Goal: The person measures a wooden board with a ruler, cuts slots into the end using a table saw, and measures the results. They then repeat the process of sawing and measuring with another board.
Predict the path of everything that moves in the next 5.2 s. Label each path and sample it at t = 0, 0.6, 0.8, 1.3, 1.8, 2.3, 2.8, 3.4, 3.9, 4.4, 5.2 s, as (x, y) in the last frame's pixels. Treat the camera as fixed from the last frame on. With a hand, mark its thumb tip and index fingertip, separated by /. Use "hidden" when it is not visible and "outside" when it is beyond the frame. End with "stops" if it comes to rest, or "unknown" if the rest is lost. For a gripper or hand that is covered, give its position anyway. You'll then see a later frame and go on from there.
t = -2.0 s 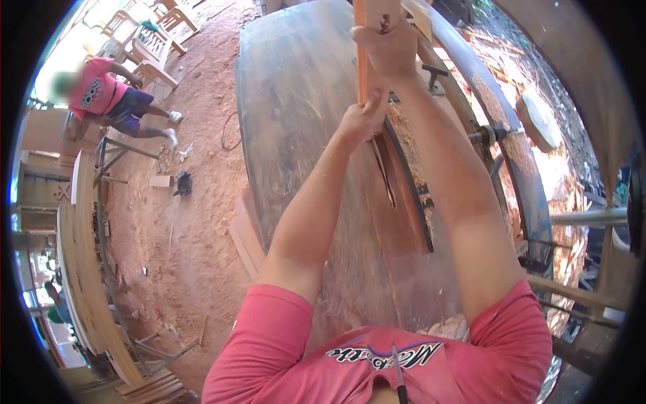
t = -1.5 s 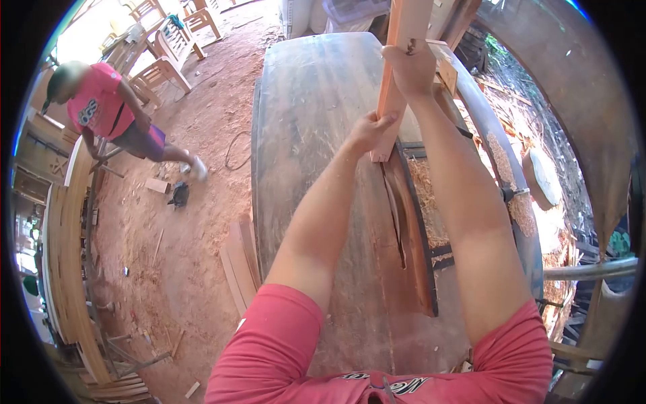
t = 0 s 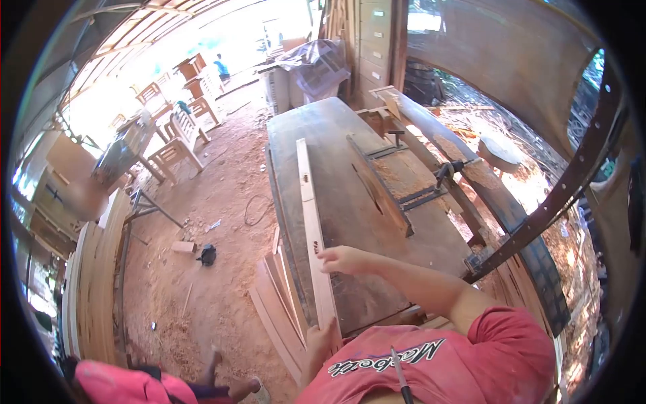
long wooden board with mortises and slotted ends: (314, 230) (329, 203) (325, 203) (323, 204) (324, 211) (325, 210) (320, 206) (320, 207) (316, 192) (321, 191) (320, 189)
steel ruler: hidden hidden hidden hidden (601, 219) (440, 290) (434, 281) (396, 260) (407, 238) stops
left hand: (334, 318)/(334, 327) (363, 291)/(359, 286) (350, 281)/(352, 281) (343, 272)/(350, 279) (341, 270)/(350, 278) (359, 287)/(352, 281) (339, 278)/(350, 271) (332, 246)/(351, 250) (317, 207)/(339, 206) (322, 204)/(349, 208) (320, 202)/(345, 205)
right hand: (325, 271)/(322, 259) (596, 209)/(597, 198) (592, 165)/(598, 166) (596, 165)/(598, 165) (610, 210)/(610, 203) (448, 300)/(442, 293) (427, 273)/(420, 273) (393, 270)/(382, 255) (378, 247)/(368, 242) stops

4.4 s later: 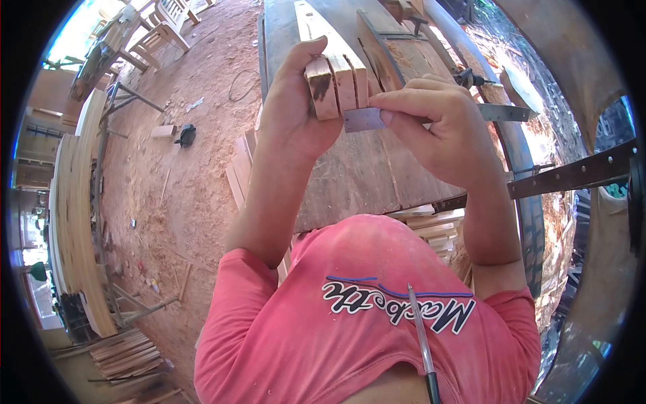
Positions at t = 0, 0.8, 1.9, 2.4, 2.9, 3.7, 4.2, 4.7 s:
long wooden board with mortises and slotted ends: (316, 24) (315, 23) (314, 26) (315, 26) (317, 63) (322, 75) stops
steel ruler: (444, 114) (440, 111) (442, 90) (441, 96) (441, 155) (454, 241) hidden hidden
left hand: (315, 39)/(353, 58) (312, 38)/(348, 53) (323, 45)/(344, 54) (321, 51)/(343, 61) (309, 138)/(341, 139) (318, 159)/(341, 157) stops
right hand: (397, 113)/(383, 105) (395, 111)/(378, 100) (395, 87)/(380, 80) (399, 90)/(385, 81) (431, 152)/(425, 147) (458, 223)/(455, 204) (621, 217)/(628, 210) unknown

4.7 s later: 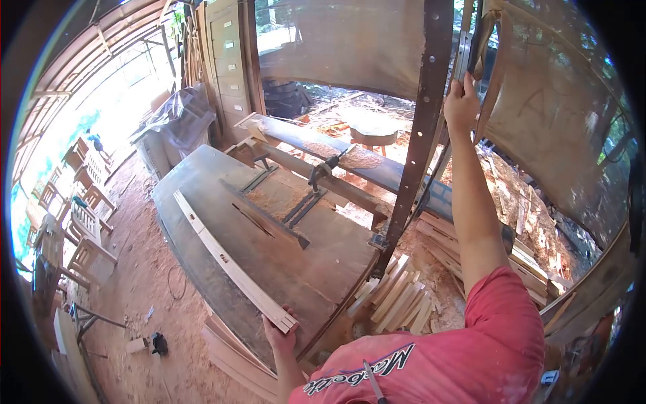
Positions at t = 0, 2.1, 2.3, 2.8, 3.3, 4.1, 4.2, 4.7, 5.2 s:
long wooden board with mortises and slotted ends: (221, 256) (262, 160) (240, 169) (226, 150) (236, 160) (233, 165) (232, 166) (230, 165) (226, 167)
left hand: (262, 315)/(277, 305) (301, 242)/(279, 231) (290, 232)/(267, 220) (269, 199)/(253, 195) (273, 204)/(257, 199) (267, 201)/(250, 197) (265, 200)/(250, 196) (261, 197)/(246, 194) (255, 194)/(242, 192)
right hand: (456, 80)/(464, 72) (188, 91)/(202, 88) (200, 128)/(209, 128) (192, 124)/(197, 112) (216, 157)/(220, 137) (221, 159)/(221, 142) (219, 158)/(218, 138) (216, 157)/(215, 139) (212, 155)/(211, 137)

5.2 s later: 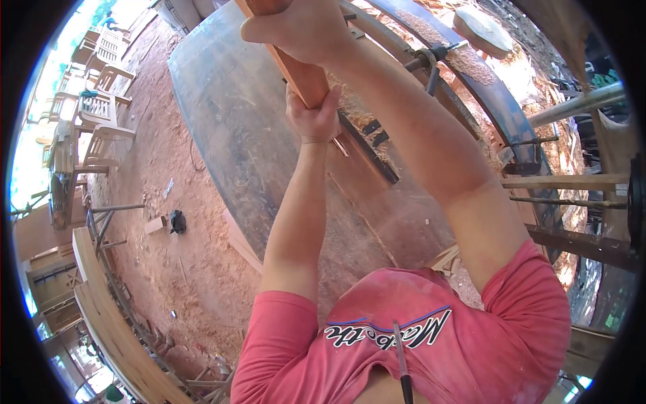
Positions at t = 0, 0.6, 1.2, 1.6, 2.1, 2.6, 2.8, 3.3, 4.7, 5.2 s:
long wooden board with mortises and slotted ends: (288, 40) (275, 20) (254, 6) outside (177, 40) (255, 234) (264, 256) (260, 220) (272, 213) (235, 259)
steel ruler: hidden hidden hidden hidden hidden hidden hidden hidden (472, 270) (456, 295)
left hand: (334, 89)/(310, 80) (324, 76)/(298, 71) (303, 55)/(281, 56) (277, 35)/(259, 35) (236, 93)/(227, 92) (313, 334)/(307, 329) (321, 336)/(318, 333) (308, 275)/(327, 262) (315, 267)/(337, 253) (258, 298)/(287, 264)
right hand: (253, 22)/outside (243, 12)/outside (224, 1)/outside outside (153, 59)/(165, 30) (255, 269)/(263, 260) (278, 290)/(286, 273) unknown

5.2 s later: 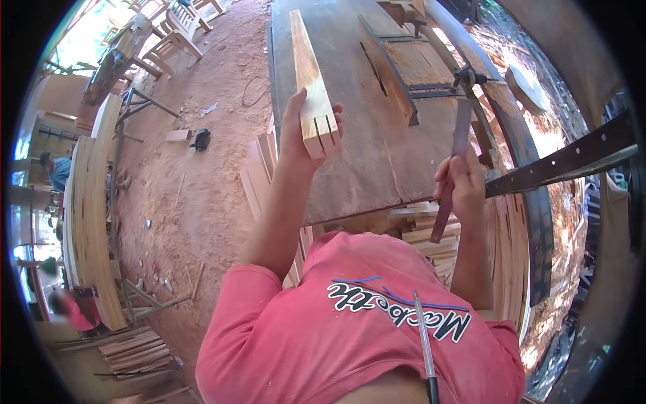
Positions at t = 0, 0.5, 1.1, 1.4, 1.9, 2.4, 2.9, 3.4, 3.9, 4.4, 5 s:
long wooden board with mortises and slotted ends: (307, 61) (304, 50) (302, 46) (303, 47) (302, 47) (301, 48) (300, 47) (299, 47) (300, 47) (302, 70) (301, 94)
steel ruler: (454, 170) (409, 133) (418, 118) (418, 119) (418, 118) (418, 118) (413, 100) (413, 97) (416, 98) (412, 125) (381, 199)
left hand: (301, 92)/(328, 100) (301, 65)/(329, 75) (299, 62)/(326, 69) (298, 63)/(325, 69) (298, 63)/(325, 68) (298, 62)/(326, 68) (298, 63)/(326, 66) (299, 65)/(328, 68) (299, 66)/(329, 69) (308, 113)/(334, 117) (310, 167)/(330, 171)
right hand: (453, 158)/(445, 144) (397, 128)/(383, 120) (372, 123)/(358, 114) (370, 124)/(357, 116) (369, 123)/(358, 115) (368, 121)/(357, 113) (366, 102)/(354, 95) (367, 100)/(354, 92) (367, 100)/(355, 94) (417, 107)/(406, 97) (401, 222)/(399, 225)

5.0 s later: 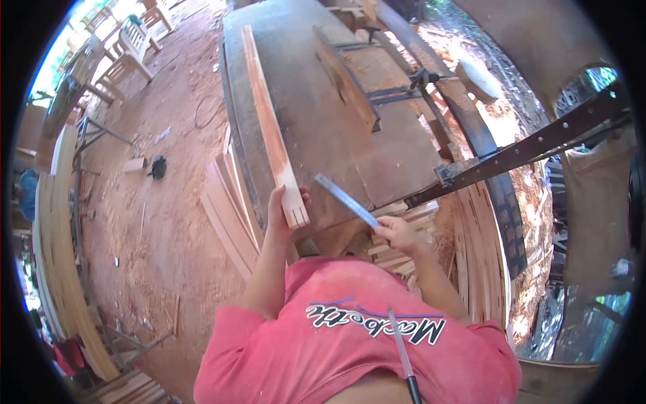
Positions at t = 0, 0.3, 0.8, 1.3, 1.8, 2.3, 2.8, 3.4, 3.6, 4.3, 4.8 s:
long wooden board with mortises and slotted ends: (264, 111) (261, 111) (263, 118) (269, 145) (271, 193) (292, 257) (299, 362) (251, 396) (252, 390) (253, 380) (253, 377)
steel ruler: (355, 207) (501, 163) (613, 123) hidden hidden hidden hidden hidden hidden hidden hidden
left hand: (281, 185)/(300, 187) (276, 187)/(294, 185) (280, 202)/(298, 201) (292, 233)/(309, 234) (314, 321)/(296, 320) (317, 376)/(306, 376) outside (282, 402)/(283, 402) (279, 393)/(281, 394) (283, 381)/(288, 382) (326, 366)/(328, 365)
right hand: (378, 227)/(376, 230) (471, 200)/(467, 198) (593, 137)/(587, 135) (564, 140)/(566, 143) (346, 260)/(342, 257) (287, 265)/(282, 271) (302, 359)/(306, 357) (283, 375)/(284, 371) (328, 318)/(328, 315) (338, 336)/(340, 330) (331, 331)/(326, 322)

